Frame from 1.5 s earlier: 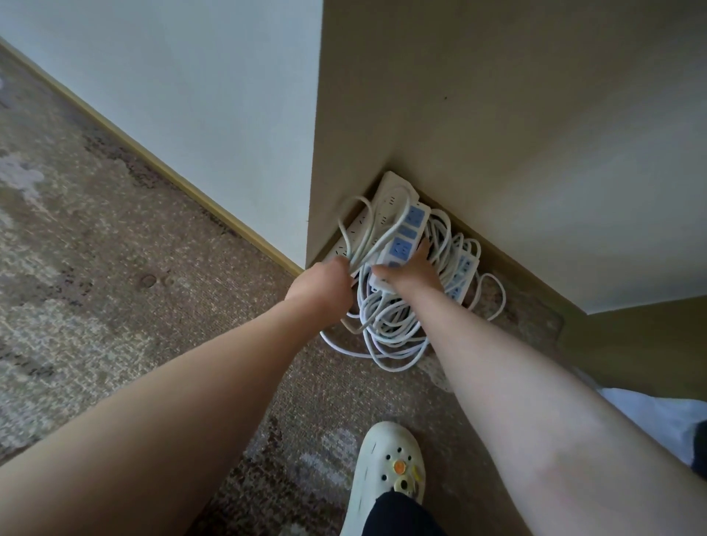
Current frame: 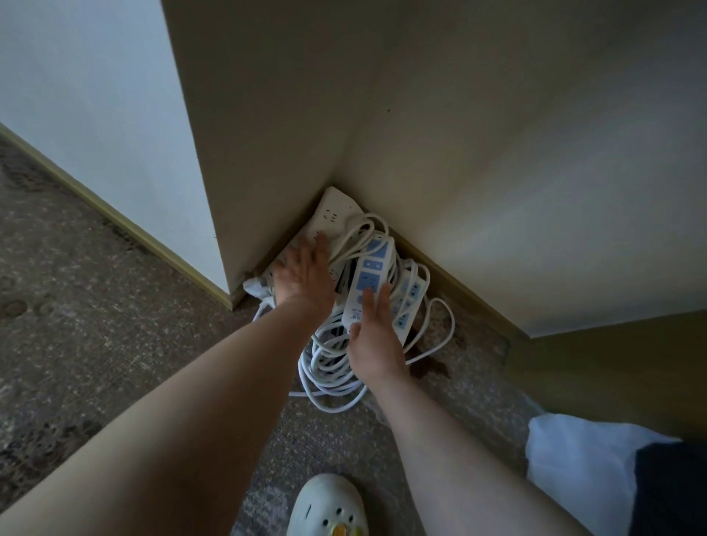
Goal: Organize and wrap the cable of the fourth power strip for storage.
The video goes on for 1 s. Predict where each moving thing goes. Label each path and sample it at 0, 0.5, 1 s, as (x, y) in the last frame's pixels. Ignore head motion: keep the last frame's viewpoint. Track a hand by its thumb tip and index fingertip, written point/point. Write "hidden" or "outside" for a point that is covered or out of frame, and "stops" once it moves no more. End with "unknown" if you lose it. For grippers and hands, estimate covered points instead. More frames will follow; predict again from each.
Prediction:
left hand: (327, 277)/(318, 229) (322, 311)/(335, 268) (333, 288)/(327, 248)

